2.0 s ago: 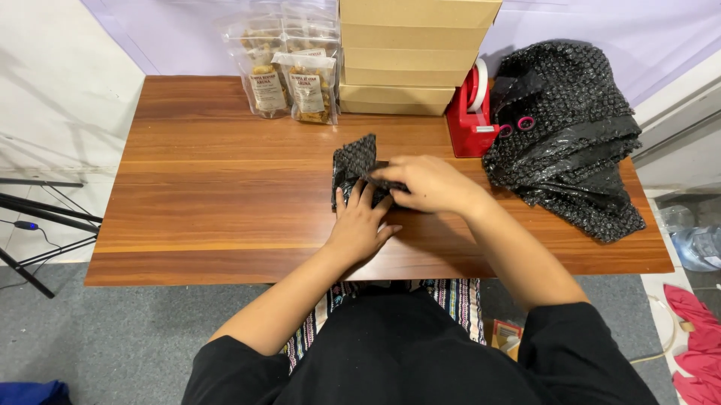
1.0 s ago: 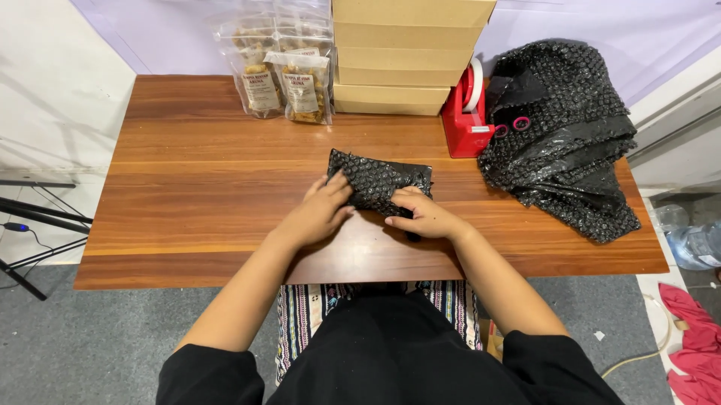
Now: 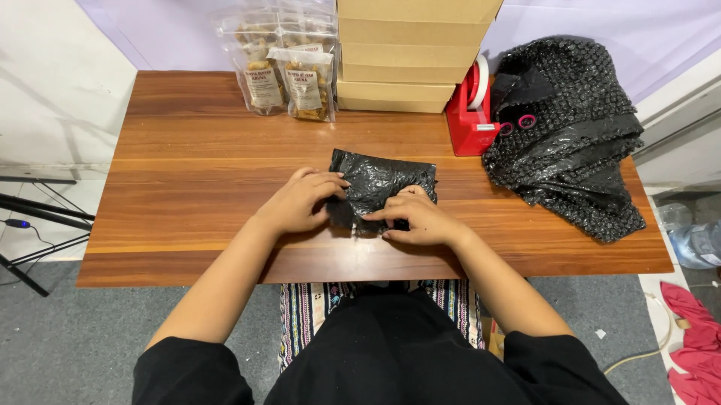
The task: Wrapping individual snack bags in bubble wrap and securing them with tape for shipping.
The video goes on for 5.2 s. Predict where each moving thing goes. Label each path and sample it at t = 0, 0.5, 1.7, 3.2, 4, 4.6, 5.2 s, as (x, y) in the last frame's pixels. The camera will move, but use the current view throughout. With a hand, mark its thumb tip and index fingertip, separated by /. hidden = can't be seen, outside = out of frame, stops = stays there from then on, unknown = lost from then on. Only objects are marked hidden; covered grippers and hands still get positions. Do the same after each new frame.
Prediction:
left hand: (326, 210)/(340, 199) (332, 210)/(350, 204) (340, 182)/(361, 172) (374, 210)/(376, 180) (378, 213)/(387, 190) (398, 216)/(405, 189) (407, 217)/(410, 186)
right hand: (383, 235)/(368, 220) (395, 215)/(386, 203) (434, 183)/(423, 177) (423, 181)/(417, 179) (413, 217)/(411, 184) (416, 214)/(422, 184) (425, 202)/(433, 174)

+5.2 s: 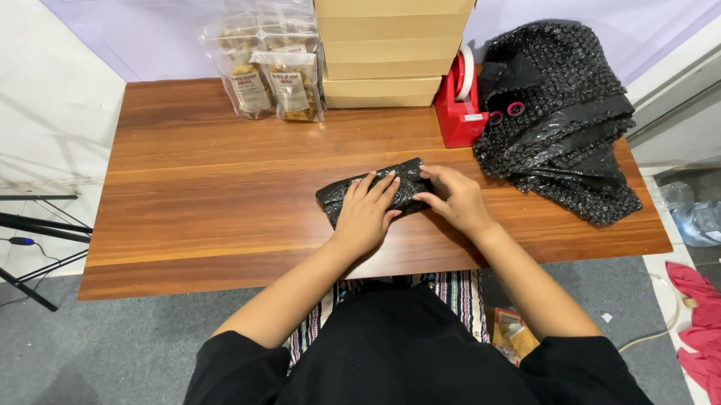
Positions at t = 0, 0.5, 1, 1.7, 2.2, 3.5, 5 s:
piece of clear tape: hidden hidden hidden hidden hidden (475, 126) (406, 161)
left hand: (397, 212)/(398, 180) (397, 204)/(394, 175) (396, 203)/(392, 172) (396, 202)/(391, 173) (394, 202)/(390, 173) (394, 203)/(390, 173) (395, 200)/(387, 168)
right hand: (414, 195)/(421, 167) (491, 108)/(491, 104) (478, 108)/(480, 112) (482, 108)/(481, 112) (481, 113)/(484, 113) (478, 129)/(480, 126) (411, 158)/(423, 143)

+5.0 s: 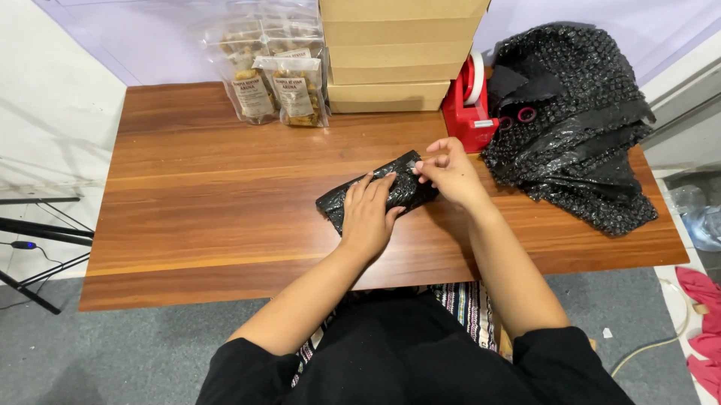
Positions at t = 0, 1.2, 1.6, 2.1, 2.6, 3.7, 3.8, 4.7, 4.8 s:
left hand: (401, 209)/(393, 176) (402, 208)/(395, 184) (402, 208)/(394, 184) (402, 209)/(394, 184) (402, 209)/(394, 185) (380, 211)/(394, 194) (375, 207)/(392, 199) (378, 205)/(386, 176) (377, 206)/(385, 177)
right hand: (418, 166)/(431, 150) (419, 169)/(429, 154) (417, 173)/(427, 156) (418, 176)/(430, 162) (418, 179)/(433, 174) (401, 210)/(395, 188) (404, 204)/(396, 185) (409, 186)/(406, 159) (442, 150)/(447, 129)

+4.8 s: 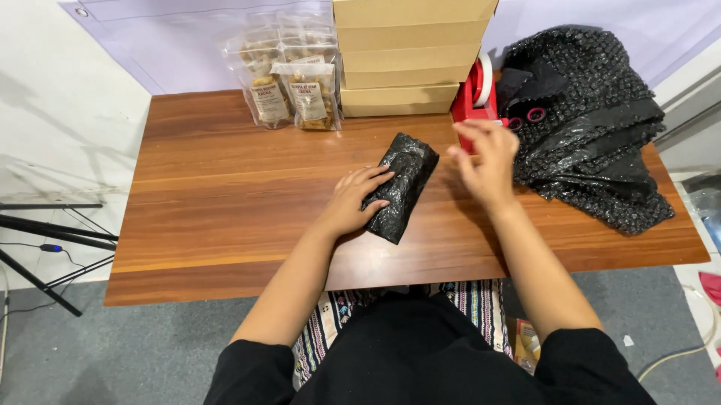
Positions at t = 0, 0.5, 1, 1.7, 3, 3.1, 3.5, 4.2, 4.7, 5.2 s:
piece of clear tape: hidden hidden hidden (492, 122) (476, 145) (461, 148) (407, 171) (394, 177) stops
left hand: (387, 204)/(395, 175) (386, 204)/(394, 175) (386, 203)/(393, 176) (385, 205)/(393, 177) (386, 204)/(388, 165) (387, 203)/(390, 167) (387, 203)/(385, 163) (386, 203)/(382, 164) (386, 203)/(387, 176) (386, 203)/(388, 175)
right hand: (450, 148)/(455, 127) (503, 114)/(510, 117) (496, 114)/(498, 118) (499, 119)/(500, 123) (478, 147)/(477, 148) (464, 149)/(464, 149) (414, 171)/(405, 154) (397, 177)/(398, 156) stops

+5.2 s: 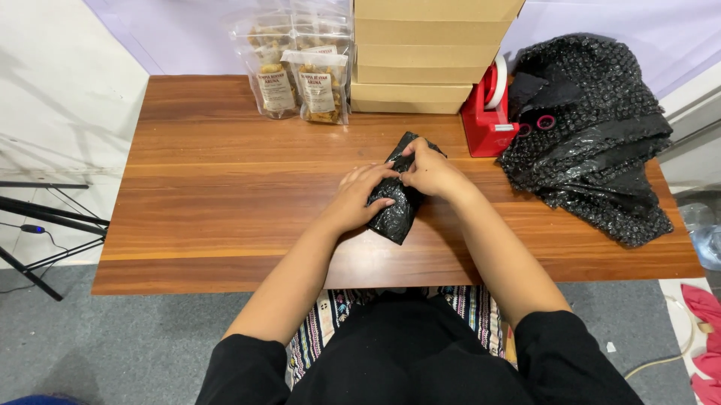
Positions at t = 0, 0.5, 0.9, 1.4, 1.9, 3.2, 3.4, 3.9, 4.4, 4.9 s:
left hand: (394, 203)/(397, 174) (393, 202)/(396, 180) (394, 202)/(398, 179) (394, 203)/(398, 183) (395, 203)/(398, 181) (436, 168)/(448, 158) (475, 151)/(475, 121) (484, 135)/(486, 117) stops
right hand: (407, 179)/(408, 158) (406, 178)/(408, 157) (407, 181)/(413, 161) (410, 184)/(418, 166) (410, 183)/(425, 170) (515, 116)/(521, 116) (511, 116)/(514, 117) (508, 127)/(511, 115) (505, 128)/(509, 118) (504, 111)/(506, 115)

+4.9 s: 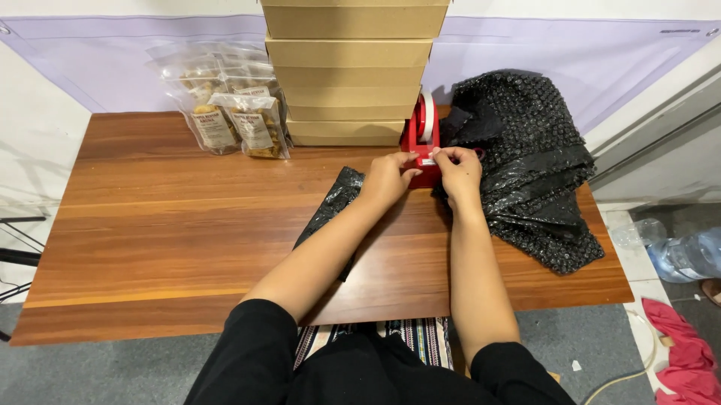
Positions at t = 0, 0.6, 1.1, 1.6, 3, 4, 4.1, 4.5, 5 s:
piece of clear tape: hidden (435, 159) (433, 167) (434, 169) (331, 230) (316, 246) stops
left hand: (415, 171)/(416, 155) (416, 173)/(416, 157) (415, 173)/(417, 156) (415, 173)/(415, 157) (314, 254)/(312, 232) (313, 247)/(313, 232) stops
right hand: (434, 150)/(438, 153) (438, 158)/(441, 166) (434, 172)/(436, 174) (436, 173)/(436, 176) (336, 229)/(333, 221) (320, 252)/(314, 211) (320, 253)/(314, 213) (319, 253)/(314, 216) (325, 252)/(328, 211)

